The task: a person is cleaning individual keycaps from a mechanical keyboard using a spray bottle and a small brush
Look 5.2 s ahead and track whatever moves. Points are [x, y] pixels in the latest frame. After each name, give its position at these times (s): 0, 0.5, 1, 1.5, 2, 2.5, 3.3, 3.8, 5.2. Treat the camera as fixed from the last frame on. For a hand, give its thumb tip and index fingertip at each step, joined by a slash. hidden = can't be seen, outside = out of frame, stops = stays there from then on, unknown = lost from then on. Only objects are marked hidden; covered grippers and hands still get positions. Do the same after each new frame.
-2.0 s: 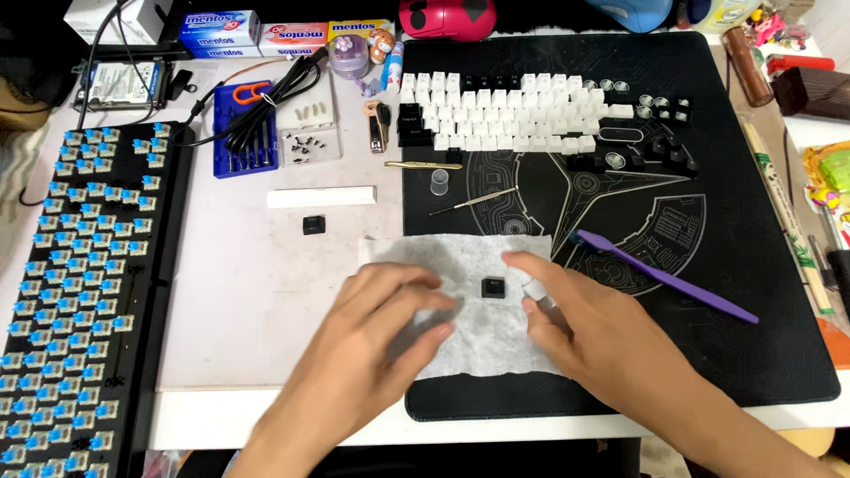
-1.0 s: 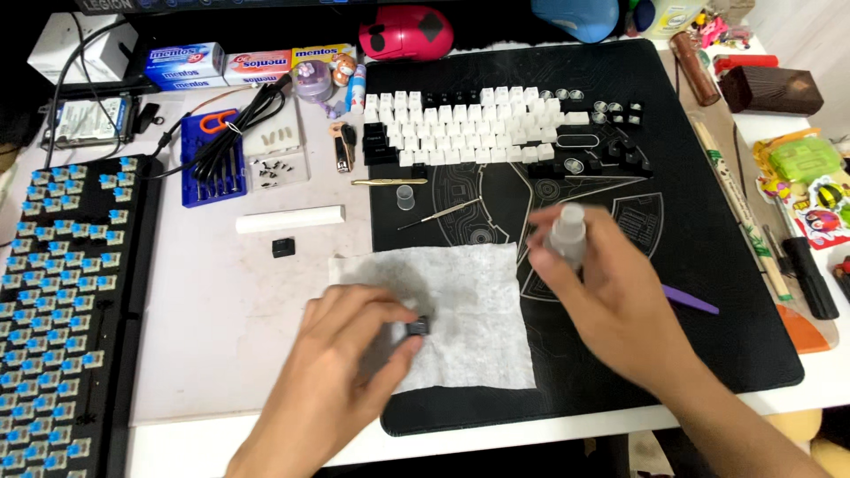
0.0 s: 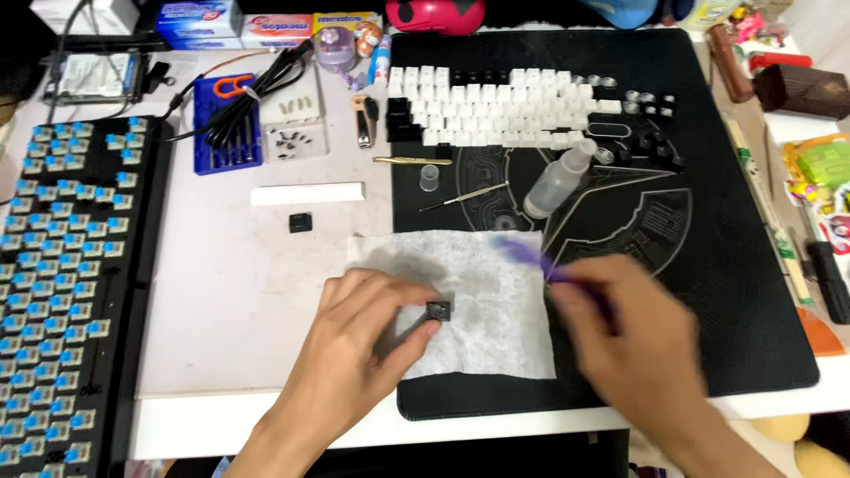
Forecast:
purple toothbrush: [568, 276] [467, 321] [474, 327] [478, 336] [475, 337] [478, 305] [460, 304] [455, 293] [511, 340]
left hand: [437, 329]/[433, 303] [422, 336]/[409, 259] [415, 337]/[407, 256] [404, 336]/[421, 301] [387, 356]/[409, 330] [427, 393]/[435, 328] [413, 380]/[437, 327] [415, 376]/[437, 320] [441, 335]/[438, 338]
right hand: [568, 292]/[573, 270] [485, 334]/[478, 315] [495, 338]/[488, 324] [500, 348]/[491, 335] [501, 346]/[492, 336] [497, 316]/[491, 308] [486, 303]/[480, 296] [477, 289]/[482, 290] [526, 362]/[524, 356]

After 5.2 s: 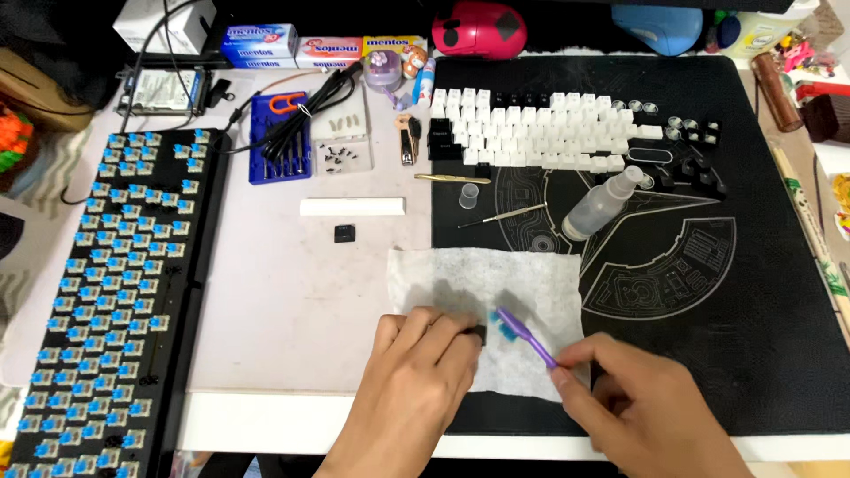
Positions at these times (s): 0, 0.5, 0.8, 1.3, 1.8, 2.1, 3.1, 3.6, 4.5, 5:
purple toothbrush: [546, 357] [563, 338] [563, 341] [574, 337] [610, 350] [514, 451] [573, 417] [604, 408] [509, 440] [446, 346]
white cleaning wipe: [489, 319] [489, 319] [489, 319] [489, 319] [489, 319] [488, 325] [345, 337] [347, 334] [357, 322] [357, 322]
small black keycap: [475, 333] [407, 281] [313, 231] stops
left hand: [479, 348]/[475, 350] [400, 300]/[396, 274] [301, 244]/[291, 222] [381, 246]/[387, 228] [464, 362]/[464, 341] [497, 403]/[491, 341] [292, 389]/[332, 320] [441, 398]/[435, 312] [296, 351]/[269, 302] [262, 357]/[255, 303]
right hand: [560, 380]/[558, 374] [574, 363]/[565, 359] [571, 363]/[563, 361] [582, 357]/[570, 354] [578, 379]/[575, 361] [528, 457]/[515, 428] [570, 411]/[554, 385] [595, 405]/[586, 389] [521, 440]/[511, 406] [465, 349]/[455, 330]

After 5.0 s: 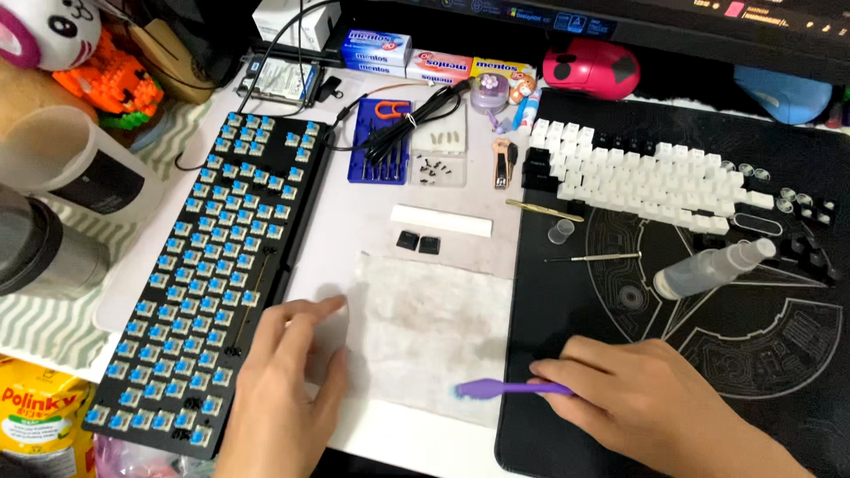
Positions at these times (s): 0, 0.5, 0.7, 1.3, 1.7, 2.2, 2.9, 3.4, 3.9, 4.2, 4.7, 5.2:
clear spray bottle: [711, 270] [711, 270] [711, 270] [711, 270] [711, 270] [711, 270] [711, 270] [711, 270] [711, 270] [715, 264] [530, 376] [519, 364]
purple toothbrush: [534, 388] [528, 360] [534, 361] [530, 357] [530, 357] [533, 356] [535, 352] [561, 310] [573, 334] stops
small black keycap: [408, 240] [409, 244] hidden hidden hidden [348, 208] stops
small black keycap: [429, 244] [429, 244] [428, 245] [358, 222] [370, 210] stops
wide black Shift keycap: [539, 183] [539, 183] [539, 183] [539, 183] [539, 183] [539, 183] [547, 183] [443, 306] [432, 313] [431, 325] [438, 343] [448, 360]
left hand: [343, 356]/[345, 303] [399, 264]/[416, 241] [413, 252]/[436, 230] [313, 238]/[353, 215] [319, 227]/[367, 197] [500, 195]/[509, 187] [524, 188]/[541, 168] [442, 333]/[427, 275] [430, 338]/[435, 293] [431, 352]/[429, 318] [450, 370]/[441, 318] [461, 387]/[452, 338]
right hand: [545, 392]/[536, 371] [526, 366]/[518, 343] [529, 370]/[520, 345] [524, 368]/[516, 349] [524, 369]/[516, 351] [528, 365]/[527, 345] [531, 366]/[531, 345] [569, 322]/[566, 310] [685, 285]/[790, 259] [665, 273]/[766, 211] [512, 397]/[503, 345] [499, 384]/[493, 331]

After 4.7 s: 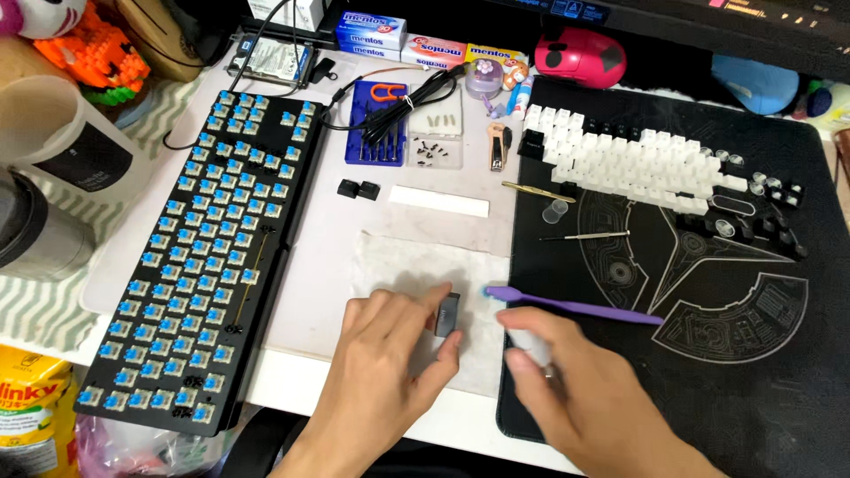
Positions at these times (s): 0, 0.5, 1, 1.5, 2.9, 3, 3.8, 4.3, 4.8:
clear spray bottle: [531, 348] [523, 336] [634, 254] [673, 255] stops
purple toothbrush: [574, 307] [574, 307] [574, 307] [504, 315] [499, 307] [511, 298] [500, 309] [507, 315] [514, 320]
wide black Shift keycap: [446, 315] [456, 331] [445, 318] [444, 326] [444, 322] [451, 317] [456, 299] [459, 327] [428, 294]
left hand: [460, 339]/[450, 289] [472, 355]/[462, 308] [457, 342]/[454, 295] [454, 353]/[444, 297] [449, 347]/[448, 299] [457, 346]/[452, 298] [455, 337]/[459, 273] [452, 331]/[466, 297] [432, 313]/[438, 273]
right hand: [517, 366]/[507, 317] [505, 353]/[499, 303] [625, 274]/[615, 228] [519, 324]/[509, 309] [512, 324]/[504, 314] [519, 311]/[511, 296] [510, 314]/[505, 299] [512, 321]/[507, 307] [522, 325]/[512, 309]

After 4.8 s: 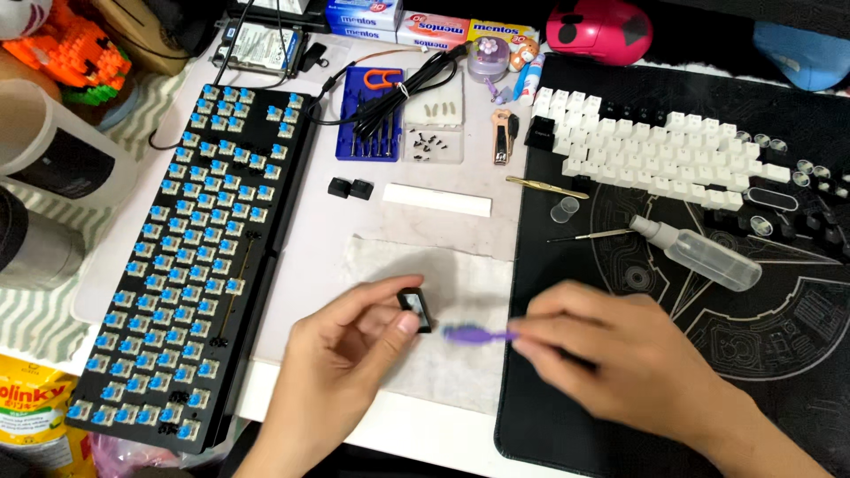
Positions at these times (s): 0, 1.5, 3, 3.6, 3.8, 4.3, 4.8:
purple toothbrush: [511, 336] [562, 289] stops
small black keycap: [339, 187] [339, 187] hidden [592, 454] [588, 444] [595, 414] [586, 410]
small black keycap: [361, 190] [361, 190] [659, 424] [621, 447] [613, 440] [619, 421] [608, 414]
wide black Shift keycap: [416, 309] [583, 412] hidden [606, 420] [599, 410] [590, 382] [572, 381]
left hand: [420, 330]/[427, 285] [342, 223]/[353, 191] [652, 439]/[677, 389] outside/[616, 420] [587, 469]/[609, 404] [592, 443]/[616, 381] [575, 453]/[592, 381]
right hand: [519, 344]/[507, 327] [618, 448]/[610, 418] [675, 455]/[678, 439] [632, 469]/[641, 444] [619, 461]/[625, 436] [621, 436]/[619, 401] [577, 427]/[580, 404]

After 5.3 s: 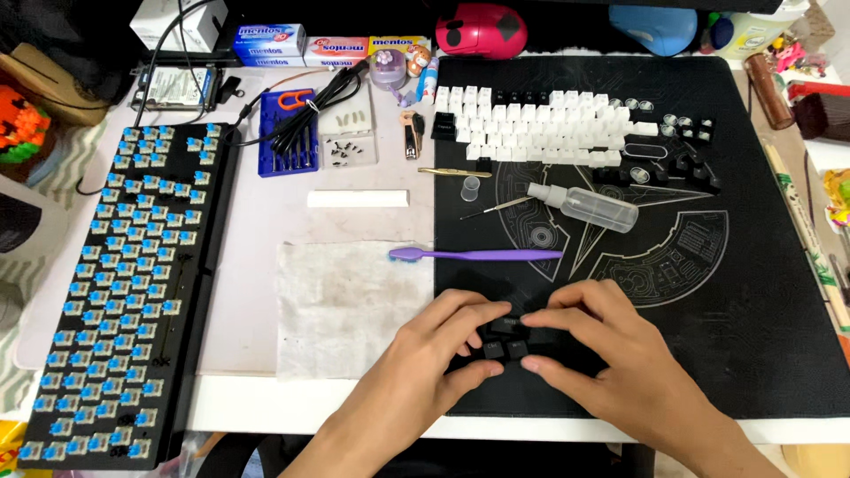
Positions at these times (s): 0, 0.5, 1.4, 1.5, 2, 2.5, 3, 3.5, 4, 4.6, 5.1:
clear spray bottle: [587, 207] [587, 207] [587, 207] [587, 207] [587, 207] [587, 207] [560, 199] [428, 309] [416, 291] [543, 287] [567, 269]
purple toothbrush: [475, 255] [475, 255] [475, 255] [475, 255] [475, 255] [475, 255] [475, 255] [475, 255] [475, 255] [475, 255] [417, 266]
small black keycap: [493, 349] [490, 349] [458, 373] stops
small black keycap: [517, 349] [514, 349] [480, 374] stops
wide black Shift keycap: [505, 325] [500, 330] [470, 351] stops
small black keycap: [483, 165] [483, 165] [483, 165] [483, 165] [491, 161] [439, 226] [374, 307] [361, 306] stops
left hand: [497, 372]/[510, 308] [496, 372]/[506, 306] [456, 376]/[461, 318] [447, 371]/[449, 317] [366, 329]/[366, 285] [404, 344]/[409, 316] [372, 327]/[365, 308] [367, 337]/[351, 275] [365, 338]/[354, 278] [360, 329]/[349, 291] [306, 311]/[305, 293]
right hand: [530, 366]/[524, 322] [509, 369]/[498, 322] [519, 190]/[507, 169] [507, 169]/[488, 157] [500, 166]/[488, 153] [419, 310]/[417, 311] [561, 220]/[546, 178] [410, 328]/[380, 285] [413, 317]/[387, 278] [536, 299]/[511, 249] [422, 275]/[416, 265]

